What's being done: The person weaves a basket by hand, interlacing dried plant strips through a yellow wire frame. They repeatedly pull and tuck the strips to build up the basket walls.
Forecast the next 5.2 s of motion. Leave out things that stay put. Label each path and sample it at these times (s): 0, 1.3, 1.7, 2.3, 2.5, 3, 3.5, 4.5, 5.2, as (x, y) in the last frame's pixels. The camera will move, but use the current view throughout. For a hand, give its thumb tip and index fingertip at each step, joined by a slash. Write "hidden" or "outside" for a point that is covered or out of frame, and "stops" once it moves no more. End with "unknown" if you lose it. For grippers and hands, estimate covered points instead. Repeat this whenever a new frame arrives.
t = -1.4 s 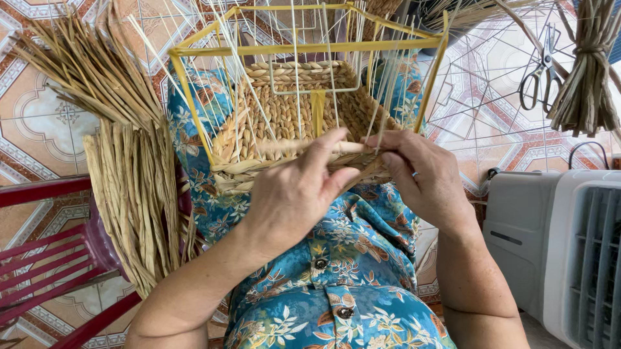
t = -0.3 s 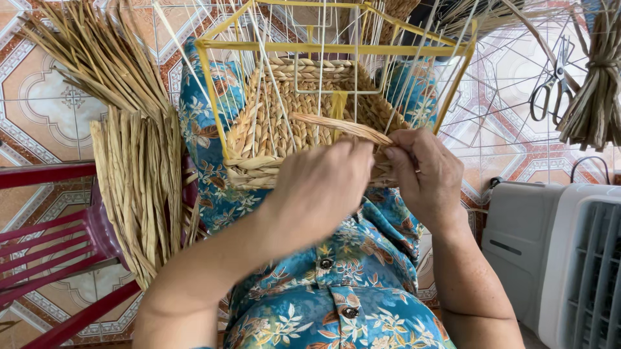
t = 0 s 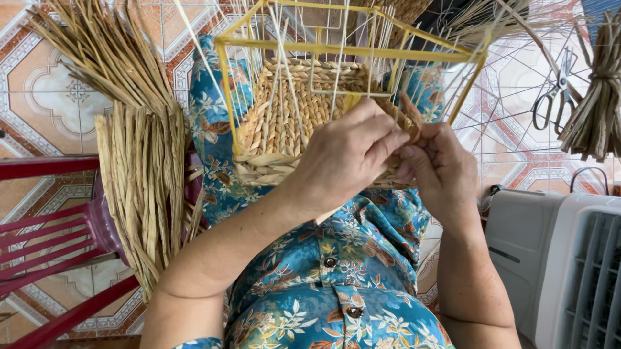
woven basket with yellow wire frame: (332, 105) (340, 108) (350, 110) (345, 108) (345, 108) (344, 100) stops
long dried plant strip: hidden hidden outside (242, 193) (275, 185) (269, 177) (262, 207) (235, 221) (326, 189)
left hand: (402, 147)/(390, 147) (113, 184)/(108, 186) (35, 177)/(32, 174) (355, 240)/(368, 190) (395, 208)/(408, 163) (387, 160)/(384, 150) (385, 163)/(380, 154) (372, 163)/(358, 140) (323, 162)/(323, 145)
right hand: (409, 147)/(408, 140) (469, 157)/(465, 156) (475, 160)/(472, 155) (385, 222)/(400, 213) (399, 193)/(400, 178) (410, 163)/(416, 156) (398, 189)/(406, 182) (379, 149)/(382, 142) (373, 155)/(373, 145)

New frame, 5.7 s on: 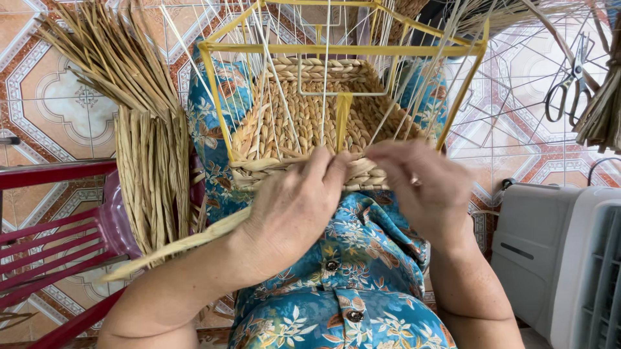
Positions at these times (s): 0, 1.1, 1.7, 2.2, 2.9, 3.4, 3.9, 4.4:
long dried plant strip: (233, 223) (339, 57) (405, 103) (312, 119) (290, 166) (249, 178) (207, 206) (226, 224)
left hand: (323, 179)/(332, 153) (335, 161)/(333, 133) (308, 148)/(297, 146) (258, 147)/(265, 145) (247, 197)/(238, 189) (267, 234)/(256, 208) (322, 166)/(323, 161) (336, 146)/(330, 150)
right hand: (379, 153)/(379, 140) (362, 149)/(366, 138) (354, 157)/(347, 148) (430, 154)/(426, 149) (429, 144)/(424, 142) (384, 149)/(378, 142) (337, 169)/(333, 146) (357, 148)/(355, 145)

